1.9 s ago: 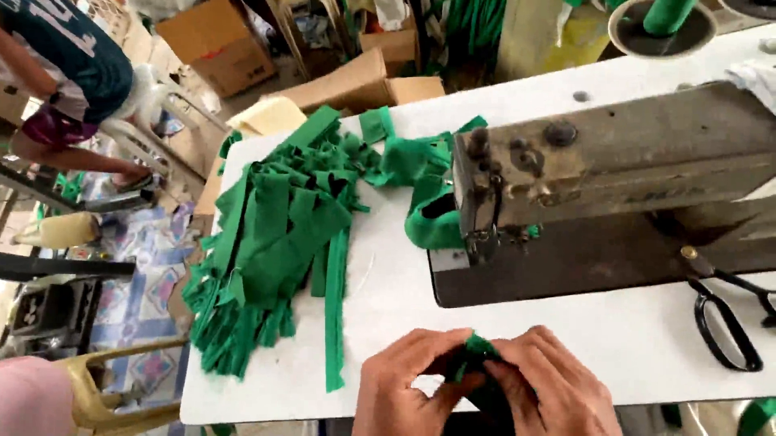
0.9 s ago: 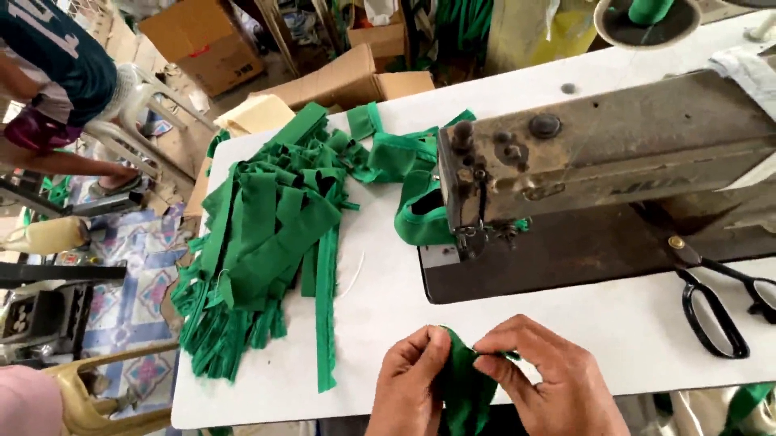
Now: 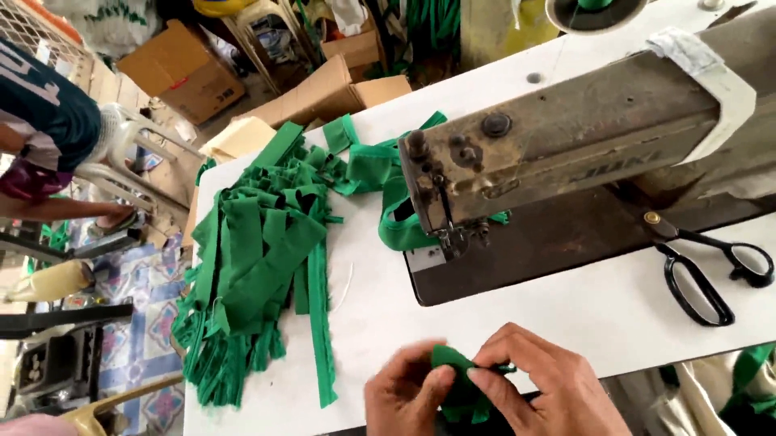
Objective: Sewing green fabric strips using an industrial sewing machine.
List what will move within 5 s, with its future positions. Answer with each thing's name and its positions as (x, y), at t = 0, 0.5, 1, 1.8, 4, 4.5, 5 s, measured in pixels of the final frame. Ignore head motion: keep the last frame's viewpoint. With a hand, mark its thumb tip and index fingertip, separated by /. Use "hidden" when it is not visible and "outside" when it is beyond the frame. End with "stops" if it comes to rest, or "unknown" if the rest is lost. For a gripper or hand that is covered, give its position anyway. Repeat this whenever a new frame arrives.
green fabric strip with zipper: (461, 385) (453, 327) (447, 286) (364, 315) (349, 293) (396, 266) (392, 263)
right hand: (475, 366)/(476, 371) (471, 360)/(463, 373) (459, 285)/(466, 293) (461, 341)/(456, 305) (708, 247)/(750, 204) (694, 244)/(753, 195) (697, 245)/(754, 197)

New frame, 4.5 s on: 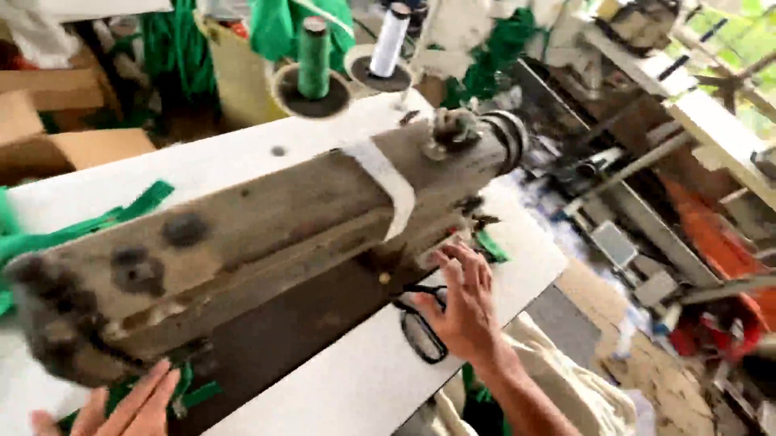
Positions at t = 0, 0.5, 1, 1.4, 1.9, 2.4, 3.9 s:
green fabric strip with zipper: (119, 397) (124, 386) (122, 386) (119, 398) outside outside outside
left hand: (153, 402)/(173, 375) (190, 412)/(184, 373) (164, 396)/(170, 363) outside/(108, 419) (96, 417)/(92, 421) (130, 386)/(133, 395) outside/(158, 378)
right hand: (411, 295)/(435, 251) (412, 296)/(435, 253) (424, 295)/(457, 245) (412, 321)/(428, 295) (183, 378)/(177, 376) (176, 377)/(174, 375) (185, 422)/(175, 378)

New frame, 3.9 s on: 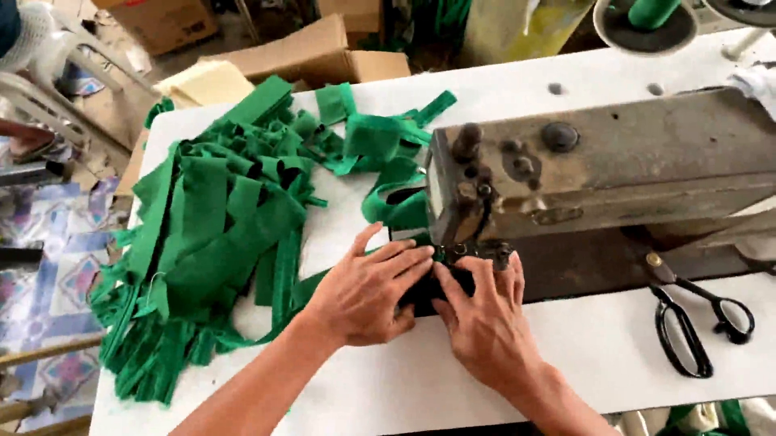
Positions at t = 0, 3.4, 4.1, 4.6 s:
green fabric strip with zipper: (306, 294) (424, 312) (428, 337) (453, 351)
right hand: (438, 302)/(439, 266) (436, 313)/(436, 308) (445, 319)/(441, 313) (468, 380)/(457, 365)

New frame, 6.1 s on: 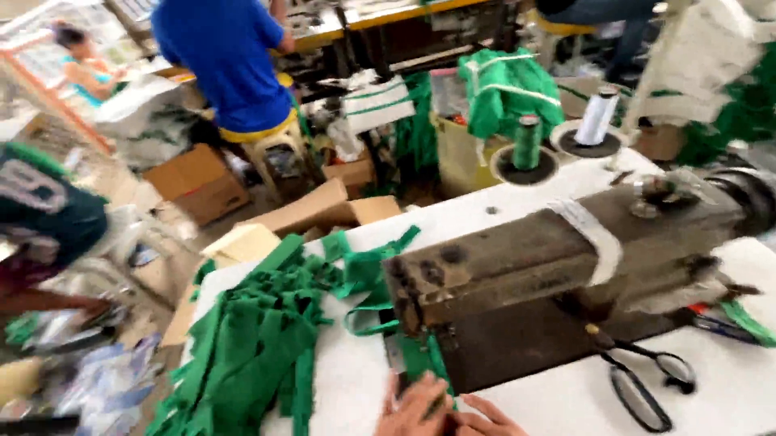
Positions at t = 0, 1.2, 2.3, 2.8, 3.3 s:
green fabric strip with zipper: (424, 361) (423, 375) (409, 346) (403, 333) (403, 330)
left hand: (444, 408)/(447, 400) (438, 435)/(441, 405) (424, 419)/(429, 376) (421, 397)/(426, 390) (431, 430)/(434, 389)
right hand: outside/(447, 434) outside (450, 412)/(440, 399) (446, 421)/(437, 401) (453, 435)/(441, 414)

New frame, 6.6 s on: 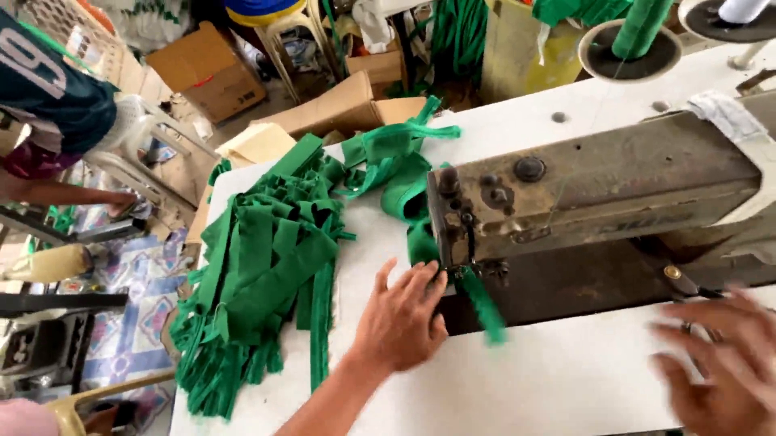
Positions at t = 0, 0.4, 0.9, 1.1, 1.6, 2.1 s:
green fabric strip with zipper: (421, 236) (418, 260) (419, 259) (419, 258) (413, 259) (411, 256)
left hand: (441, 319)/(444, 275) (452, 345)/(449, 292) (449, 345)/(453, 292) (452, 338)/(455, 287) (454, 333)/(447, 280) (454, 331)/(448, 281)

